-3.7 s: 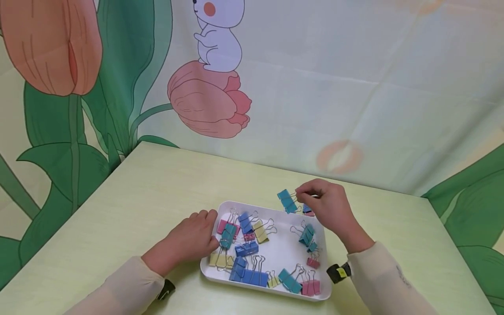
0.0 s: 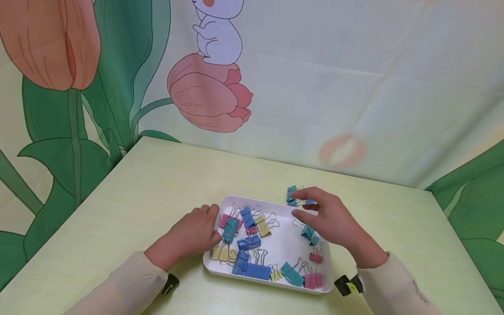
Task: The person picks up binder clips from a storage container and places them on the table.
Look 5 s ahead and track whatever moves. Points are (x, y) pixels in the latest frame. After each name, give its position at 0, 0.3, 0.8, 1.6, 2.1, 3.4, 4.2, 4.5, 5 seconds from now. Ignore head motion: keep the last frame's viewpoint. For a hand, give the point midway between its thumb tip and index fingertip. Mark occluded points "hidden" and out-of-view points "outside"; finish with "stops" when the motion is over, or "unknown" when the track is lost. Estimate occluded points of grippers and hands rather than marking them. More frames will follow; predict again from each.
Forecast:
blue binder clip: (258, 272) (258, 272) (258, 272) (260, 274) (261, 268) (276, 197) (280, 198) (278, 201) (278, 202)
right hand: (282, 201) (267, 222) (252, 240) (251, 251) (261, 244) (279, 180) (276, 179) stops

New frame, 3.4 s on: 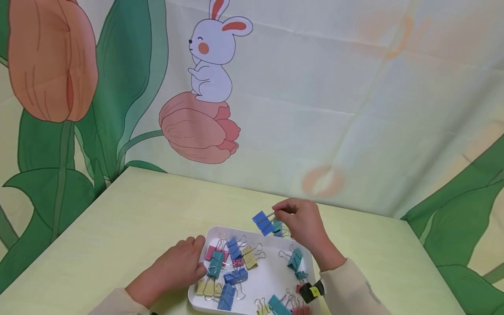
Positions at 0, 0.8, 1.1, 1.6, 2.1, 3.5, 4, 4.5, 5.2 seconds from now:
right hand: (266, 206) (263, 205) (261, 208) (261, 207) (263, 206) (267, 249) (270, 269) (271, 280) (271, 281)

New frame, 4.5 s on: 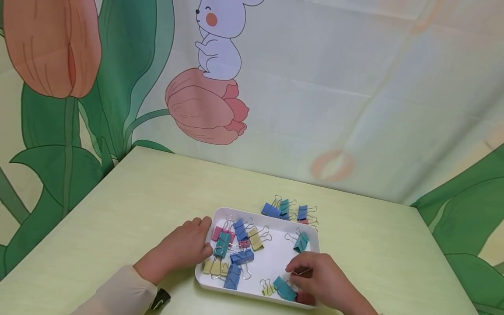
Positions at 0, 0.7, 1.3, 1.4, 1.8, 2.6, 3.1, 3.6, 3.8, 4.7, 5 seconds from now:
teal binder clip: (284, 289) (282, 288) (278, 274) (276, 272) (267, 262) (264, 206) (266, 202) (266, 203) (263, 201) (253, 207) (253, 206)
right hand: (277, 263) (277, 265) (279, 256) (278, 255) (271, 244) (267, 197) (267, 191) (264, 191) (262, 190) (250, 193) (251, 192)

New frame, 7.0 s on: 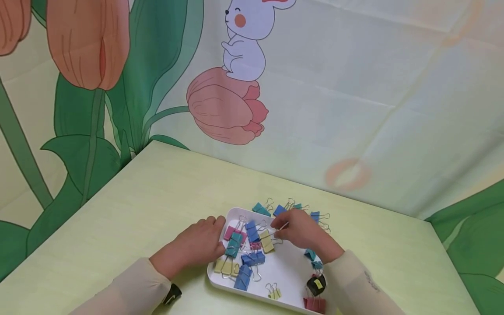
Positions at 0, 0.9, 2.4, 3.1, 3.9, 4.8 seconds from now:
yellow binder clip: (266, 242) (268, 243) (278, 208) (282, 191) (276, 190) (268, 201)
right hand: (265, 223) (265, 226) (279, 202) (279, 185) (271, 182) (264, 188)

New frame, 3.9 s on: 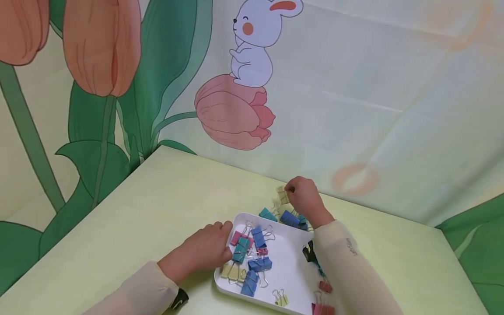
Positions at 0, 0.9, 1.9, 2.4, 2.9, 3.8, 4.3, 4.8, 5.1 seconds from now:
yellow binder clip: (283, 195) (275, 206) stops
blue binder clip: (258, 236) (258, 236) (258, 236) (258, 236) (258, 236) (260, 237) (263, 232) (281, 216) (298, 210)
right hand: (278, 187) (270, 193) (272, 194) (266, 212) (258, 220) (260, 222) (265, 217) (285, 206) (299, 200)

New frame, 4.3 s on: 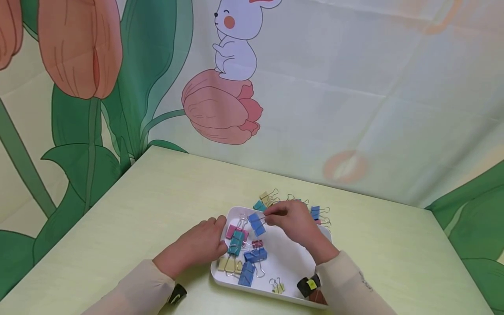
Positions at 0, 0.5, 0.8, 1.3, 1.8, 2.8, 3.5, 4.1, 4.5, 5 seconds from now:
blue binder clip: (257, 224) (274, 207) (289, 200) (311, 199) (320, 205) (315, 213) stops
right hand: (258, 210) (277, 197) (290, 191) (308, 191) (316, 196) (306, 204) (305, 208) (304, 250) (307, 265) (304, 272)

